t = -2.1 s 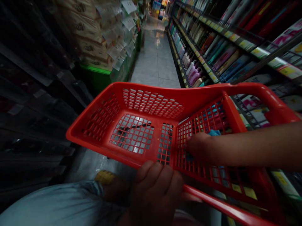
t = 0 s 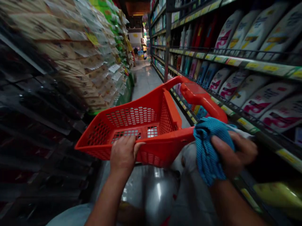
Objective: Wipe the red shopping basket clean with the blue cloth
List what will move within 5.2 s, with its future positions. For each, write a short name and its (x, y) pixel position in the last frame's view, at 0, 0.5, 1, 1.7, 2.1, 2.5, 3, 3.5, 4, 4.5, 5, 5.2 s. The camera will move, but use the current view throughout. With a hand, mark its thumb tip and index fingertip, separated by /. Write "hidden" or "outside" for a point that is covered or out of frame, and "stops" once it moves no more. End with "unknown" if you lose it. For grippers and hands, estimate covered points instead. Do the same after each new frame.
red shopping basket cart: (144, 132) (142, 119) (134, 116) (142, 114) (145, 111) (146, 111) (145, 114) (142, 113) (143, 115) (137, 118) stops
blue cloth: hidden (172, 132) (161, 116) (164, 123) (168, 130) (163, 129) (148, 133) (148, 130) (148, 132) (146, 134) (144, 141) (151, 142)
left hand: (146, 140)/(140, 143) (146, 124)/(141, 131) (150, 118)/(145, 124) (151, 117)/(147, 123) (151, 116)/(146, 121) (151, 115)/(146, 121) (153, 113)/(149, 118) (151, 120)/(147, 124) (151, 119)/(148, 124) (141, 139)/(137, 138) (141, 137)/(139, 140) (141, 136)/(139, 141)

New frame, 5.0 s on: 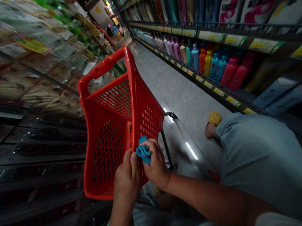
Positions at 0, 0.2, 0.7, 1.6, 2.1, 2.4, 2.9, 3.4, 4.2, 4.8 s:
red shopping basket cart: (123, 132) (124, 130) (122, 130) (121, 131) (122, 134) (121, 132) (113, 136) (115, 128) (98, 132) (97, 139)
blue cloth: (144, 151) (155, 142) (155, 149) (157, 155) (160, 121) (153, 113) (155, 104) (168, 114) (167, 63) (157, 55)
left hand: (136, 154)/(138, 154) (135, 153)/(139, 154) (133, 155)/(138, 155) (137, 149)/(138, 149) (131, 168)/(132, 159) (123, 180)/(123, 170) (138, 99)/(132, 94) (134, 99)/(132, 98) (128, 128)/(132, 123) (113, 141)/(121, 154)
right hand: (147, 154)/(143, 145) (157, 150)/(154, 142) (157, 159)/(152, 148) (159, 162)/(154, 151) (159, 121)/(159, 114) (155, 116)/(154, 107) (156, 105)/(157, 97) (169, 114)/(170, 112) (162, 60)/(150, 45) (155, 63)/(147, 63)

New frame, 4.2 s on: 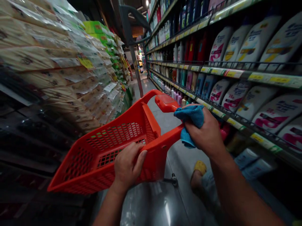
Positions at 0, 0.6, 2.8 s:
red shopping basket cart: (125, 148) (125, 153) (108, 181)
blue cloth: (190, 122) (184, 115) (192, 148)
left hand: (144, 152)/(145, 148) (136, 159)/(131, 175) outside/(143, 218)
right hand: (187, 119)/(183, 111) (182, 118)/(177, 116) (185, 145)/(179, 143)

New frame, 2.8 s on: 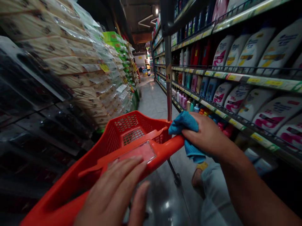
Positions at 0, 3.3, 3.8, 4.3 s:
red shopping basket cart: (130, 144) hidden (135, 140) (134, 140)
blue cloth: (187, 132) (149, 161) (150, 162) (155, 140)
right hand: (182, 130)/(178, 128) (150, 159)/(148, 151) (148, 159)/(147, 152) (157, 140)/(156, 136)

